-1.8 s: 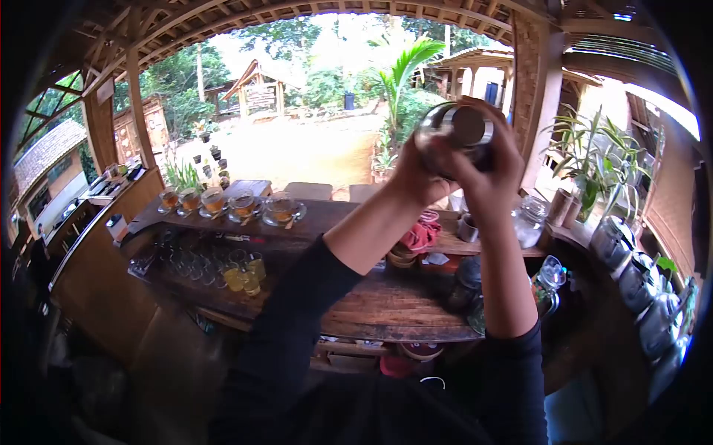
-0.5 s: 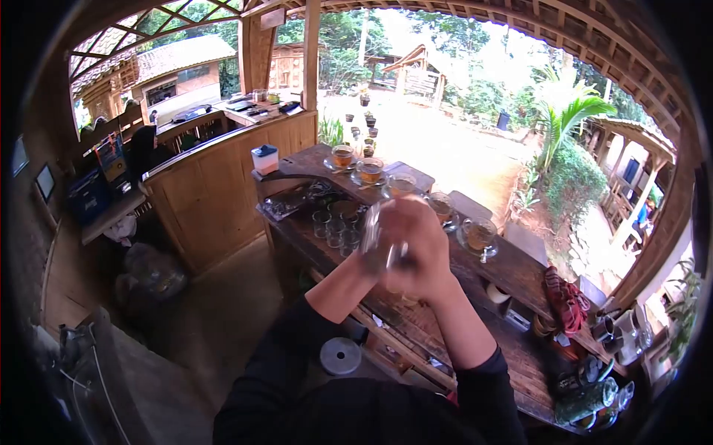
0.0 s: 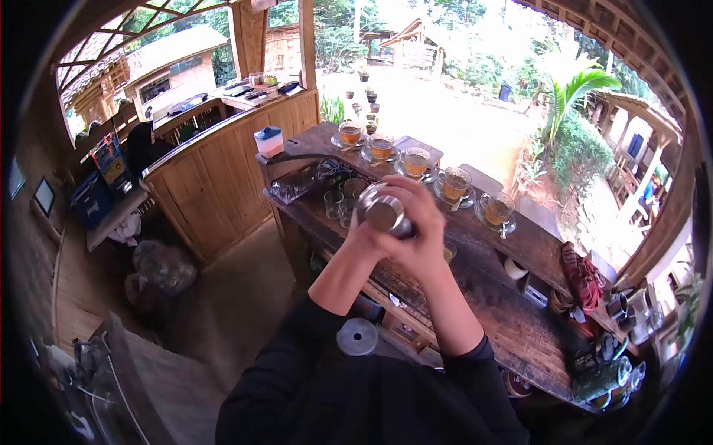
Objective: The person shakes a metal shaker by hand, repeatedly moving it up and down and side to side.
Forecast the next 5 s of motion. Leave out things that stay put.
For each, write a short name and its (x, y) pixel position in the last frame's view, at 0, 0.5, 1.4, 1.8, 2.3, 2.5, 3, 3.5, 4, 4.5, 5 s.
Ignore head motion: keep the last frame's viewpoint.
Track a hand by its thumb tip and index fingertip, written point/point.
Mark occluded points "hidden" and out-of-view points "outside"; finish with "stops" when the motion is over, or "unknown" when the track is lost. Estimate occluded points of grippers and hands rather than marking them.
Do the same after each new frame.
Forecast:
stainless steel cocktail shaker: (382, 210) (379, 221) (390, 211) (483, 210) (630, 248) (655, 328) hidden (677, 321) (632, 307) (550, 257) (448, 230)
left hand: (383, 200)/(406, 193) (355, 200)/(392, 198) (374, 193)/(398, 192) (458, 191)/(483, 190) (599, 225)/(613, 240) (669, 262)/(678, 269) unknown
right hand: (374, 246)/(380, 211) (361, 250)/(371, 216) (372, 233)/(385, 205) (483, 244)/(499, 213) (635, 270)/(651, 245) (637, 348)/(659, 326) unknown

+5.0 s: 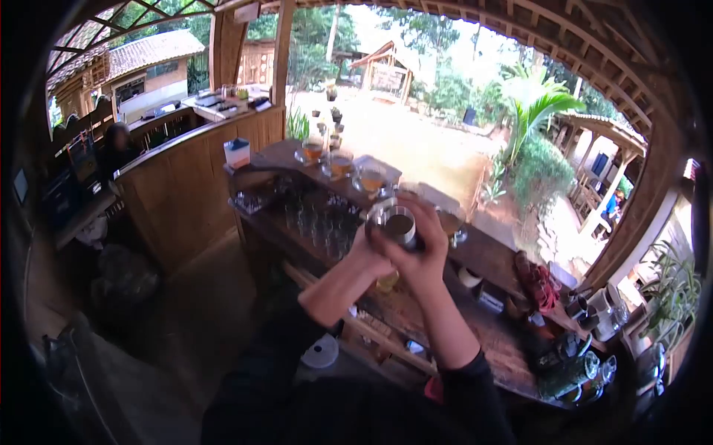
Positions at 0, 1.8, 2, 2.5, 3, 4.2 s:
stainless steel cocktail shaker: (392, 225) (385, 281) (419, 323) (445, 341) (414, 349) (334, 251)
left hand: (374, 220)/(398, 214) (349, 260)/(387, 248) (355, 269)/(409, 253) (378, 294)/(447, 276) (350, 294)/(417, 264) (313, 230)/(354, 227)
right hand: (379, 255)/(392, 224) (392, 327)/(397, 297) (433, 384)/(431, 388) (441, 413)/(456, 397) (382, 402)/(411, 412) (321, 292)/(330, 251)

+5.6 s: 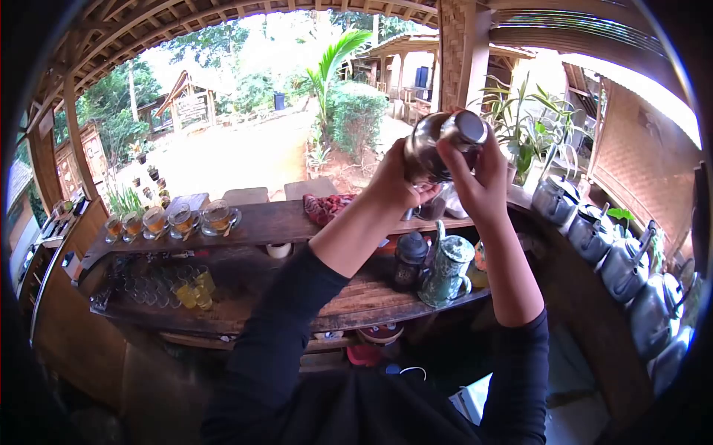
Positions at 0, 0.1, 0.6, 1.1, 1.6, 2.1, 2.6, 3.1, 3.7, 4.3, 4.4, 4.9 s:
stainless steel cocktail shaker: (443, 142) (464, 172) (395, 225) (194, 283) (92, 307) (70, 310) (62, 320) (63, 337) (73, 322) (74, 299) (70, 326) (63, 332)
left hand: (446, 164)/(447, 138) (452, 150)/(463, 133) (379, 135)/(409, 127) (195, 237)/(217, 198) (82, 264)/(102, 244) (59, 273)/(71, 255) (54, 281)/(63, 269) (49, 299)/(61, 289) (71, 306)/(77, 290) (81, 288)/(91, 278) (64, 291)/(75, 281) (57, 301)/(64, 287)
right hand: (445, 162)/(458, 118) (462, 189)/(471, 142) (375, 234)/(379, 180) (193, 339)/(174, 338) (107, 366)/(94, 370) (82, 350)/(70, 347) (66, 355)/(61, 353) (66, 355)/(58, 353) (74, 351)/(58, 330) (66, 320)/(56, 299) (70, 355)/(54, 339) (63, 357)/(55, 359)

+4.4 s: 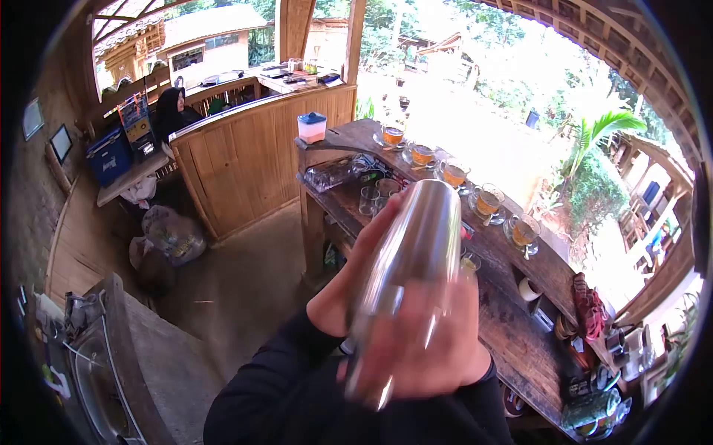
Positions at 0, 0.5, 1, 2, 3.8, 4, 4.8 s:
stainless steel cocktail shaker: (405, 278) (396, 287) (477, 318) (648, 373) (623, 403) (598, 325) (494, 341)
left hand: (396, 202)/(438, 214) (378, 208)/(425, 212) (465, 219)/(495, 208) (670, 321)/(678, 297) (642, 369)/(657, 347) (603, 310)/(609, 304) (473, 261)/(513, 243)
right hand: (374, 323)/(379, 300) (370, 333)/(358, 341) (439, 382)/(448, 397) (641, 381)/(658, 359) (608, 401)/(624, 389) (594, 356)/(610, 333) (455, 407)/(450, 425)

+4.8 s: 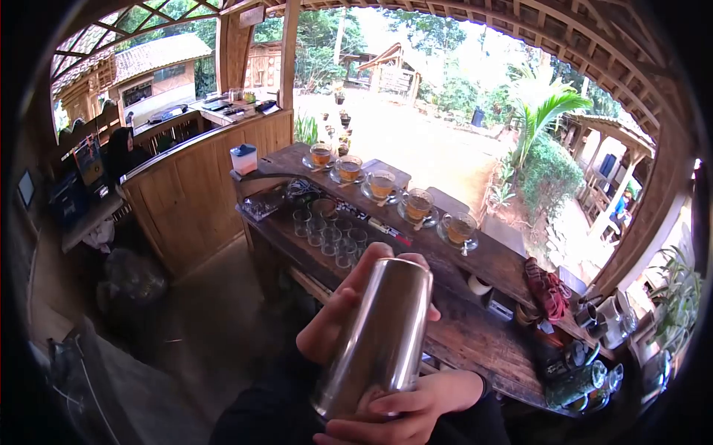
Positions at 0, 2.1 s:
stainless steel cocktail shaker: (377, 345) (310, 262)
left hand: (349, 270)/(396, 247) (301, 252)/(326, 248)
right hand: (352, 409)/(335, 425) (297, 282)/(307, 250)

